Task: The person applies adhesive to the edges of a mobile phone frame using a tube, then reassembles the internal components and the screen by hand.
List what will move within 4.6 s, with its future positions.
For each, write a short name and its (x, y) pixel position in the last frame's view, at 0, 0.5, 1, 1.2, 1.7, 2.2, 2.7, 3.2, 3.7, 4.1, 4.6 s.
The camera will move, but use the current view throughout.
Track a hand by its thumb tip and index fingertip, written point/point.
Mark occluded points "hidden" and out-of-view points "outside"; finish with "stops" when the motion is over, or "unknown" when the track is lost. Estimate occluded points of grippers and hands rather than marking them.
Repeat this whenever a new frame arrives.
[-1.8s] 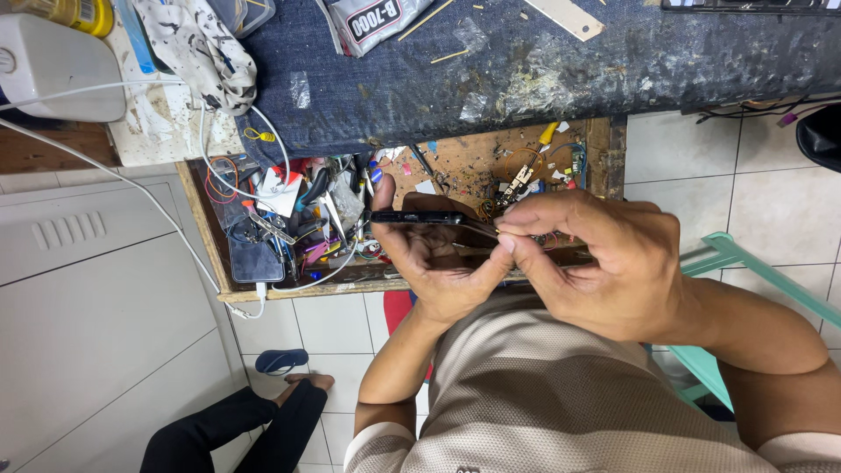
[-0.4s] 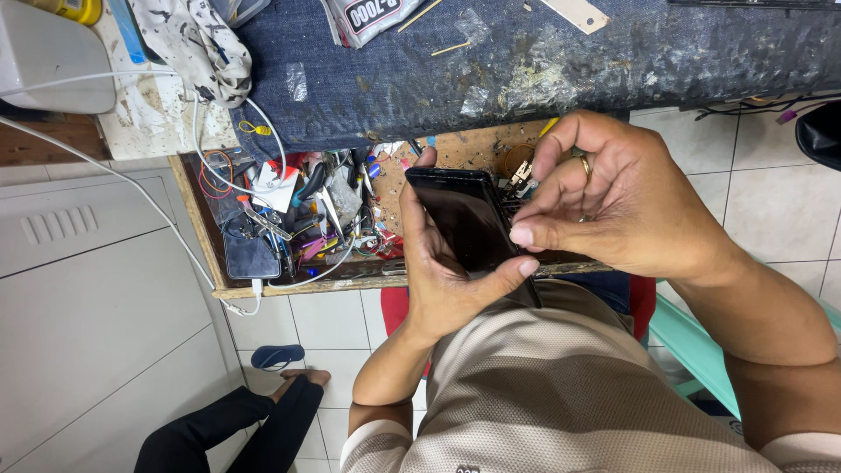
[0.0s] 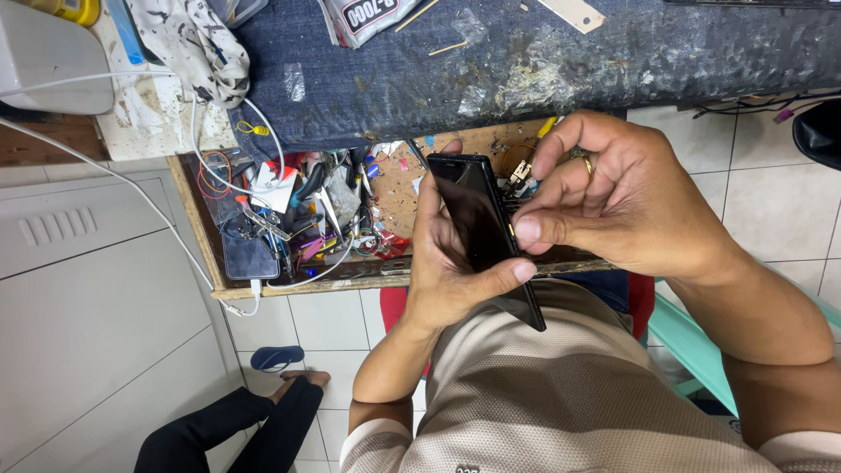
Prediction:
black smartphone: (484, 236) (482, 234) (491, 232) (495, 231) (485, 214) (477, 212) (477, 210) (478, 213) (456, 261) stops
left hand: (532, 265)/(459, 147) (531, 262)/(447, 142) (523, 262)/(467, 132) (518, 266)/(472, 131) (498, 239)/(405, 139) (482, 237)/(406, 154) (474, 238)/(407, 157) (481, 239)/(402, 153) (339, 262)/(469, 184) (335, 275)/(468, 223) (334, 272)/(465, 221)
right hand: (529, 225)/(539, 180) (527, 228)/(537, 180) (526, 226)/(542, 186) (528, 233)/(532, 193) (517, 248)/(528, 225) (512, 254)/(518, 233) (511, 254)/(517, 235) (510, 257)/(518, 235) (516, 293)/(517, 268) (521, 294)/(521, 272) (522, 292)/(525, 273)

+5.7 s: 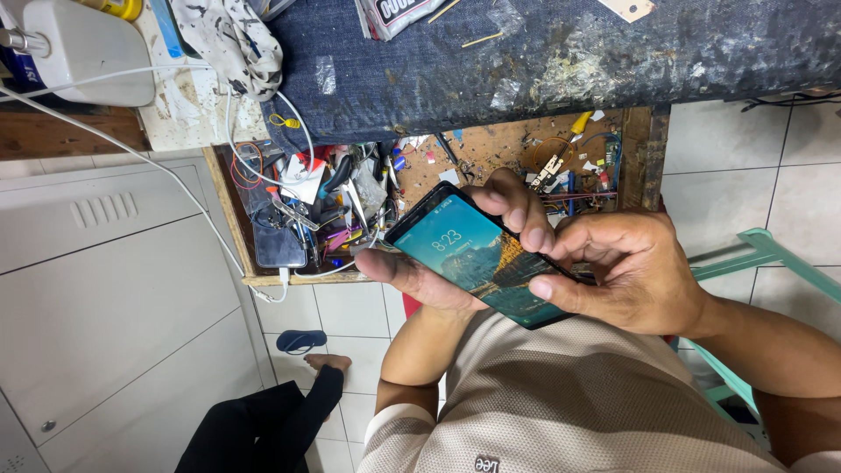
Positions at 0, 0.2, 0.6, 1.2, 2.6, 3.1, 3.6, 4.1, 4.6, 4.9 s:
black smartphone: (481, 256) (481, 255) (480, 254) (511, 212) (532, 265) (532, 264) (524, 254) (488, 255) stops
left hand: (343, 260)/(493, 220) (335, 244)/(492, 221) (350, 228)/(487, 212) (460, 234)/(426, 139) (511, 238)/(498, 157) (511, 240)/(498, 157) (502, 230)/(483, 147) (341, 264)/(469, 172) (338, 276)/(483, 202) (340, 282)/(481, 207)
right hand: (546, 290)/(551, 272) (546, 291)/(550, 270) (545, 292)/(549, 270) (541, 259)/(556, 232) (551, 382)/(532, 246) (554, 377)/(562, 294) (550, 365)/(564, 313) (570, 277)/(562, 242) (562, 280)/(551, 246) (561, 282)/(548, 246)

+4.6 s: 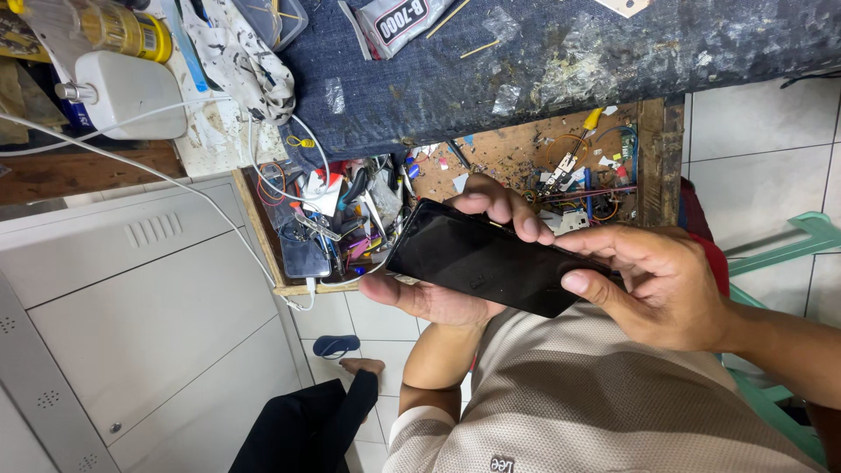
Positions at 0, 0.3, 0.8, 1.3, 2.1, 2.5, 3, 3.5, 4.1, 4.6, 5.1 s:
black smartphone: (494, 260) (493, 262) (493, 259) (491, 257) (489, 241) (491, 239) (528, 197) (528, 210) (529, 203) (509, 198) (505, 198)
left hand: (352, 285)/(479, 210) (354, 291)/(478, 215) (357, 292)/(481, 213) (356, 288)/(485, 207) (363, 264)/(484, 192) (366, 263)/(487, 183) (498, 216)/(467, 149) (559, 255)/(500, 143) (578, 264)/(491, 148) (580, 247)/(465, 159) (580, 246)/(460, 163)
right hand: (575, 281)/(563, 248) (574, 283)/(560, 248) (574, 282)/(560, 248) (575, 282)/(562, 246) (569, 264)/(552, 230) (572, 263)/(555, 229) (568, 252)/(582, 212) (576, 248)/(552, 213) (581, 235)/(566, 212) (573, 220)/(564, 213) (570, 220)/(560, 212)

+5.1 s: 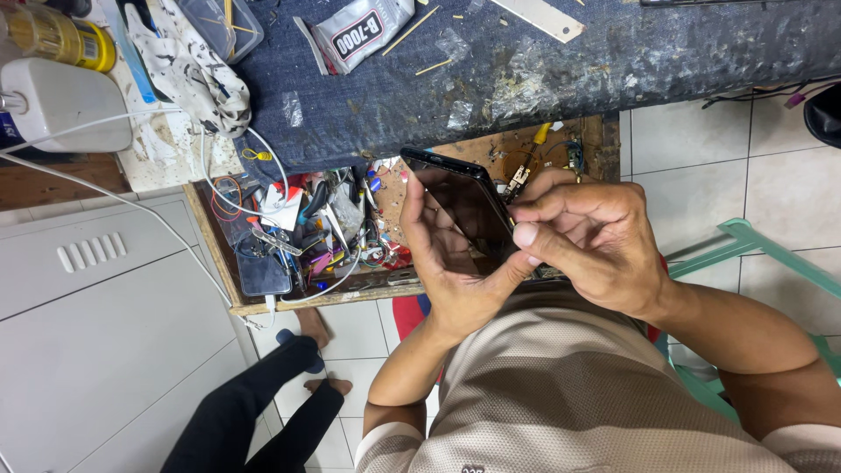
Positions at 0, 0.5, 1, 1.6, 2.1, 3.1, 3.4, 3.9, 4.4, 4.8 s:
black smartphone: (465, 214) (465, 218) (475, 211) (511, 231) (504, 234) (500, 258) stops
left hand: (536, 257)/(421, 181) (539, 254)/(419, 184) (544, 259)/(438, 170) (516, 262)/(488, 170) (515, 255)/(484, 171) (476, 252)/(527, 227) (477, 258)/(528, 223) (475, 263)/(533, 229) (475, 268)/(529, 226) (479, 267)/(532, 218)
right hand: (526, 233)/(517, 226) (531, 233)/(524, 226) (533, 229)/(524, 223) (535, 231)/(527, 158) (516, 236)/(509, 158) (503, 231)/(498, 169) (499, 233)/(497, 172) (511, 227)/(507, 172) (507, 231)/(497, 182) (507, 231)/(497, 181)

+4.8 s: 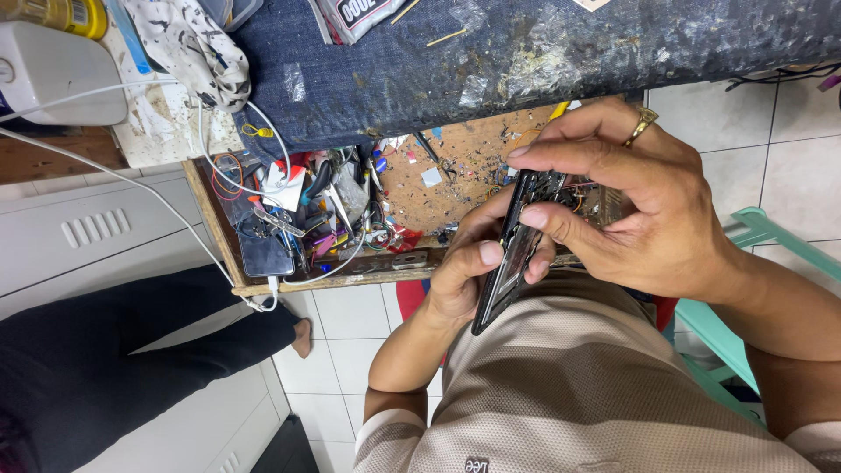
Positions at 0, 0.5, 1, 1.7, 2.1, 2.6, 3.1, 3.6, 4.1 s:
black smartphone: (514, 248) (514, 253) (519, 239) (476, 204) (477, 201) (479, 203) (501, 207) (508, 216) (508, 220)
left hand: (493, 250)/(550, 199) (491, 256)/(549, 195) (512, 275)/(515, 166) (534, 248)/(424, 164) (534, 247)/(425, 161) (538, 244)/(432, 160) (537, 253)/(469, 151) (533, 256)/(484, 148) (527, 256)/(483, 150)
right hand: (527, 212)/(520, 157) (526, 216)/(520, 164) (543, 205)/(546, 135) (540, 220)/(538, 204) (543, 216)/(537, 207) (543, 212)/(536, 205) (547, 216)/(538, 205) (546, 212)/(538, 207) (542, 211)/(539, 187)

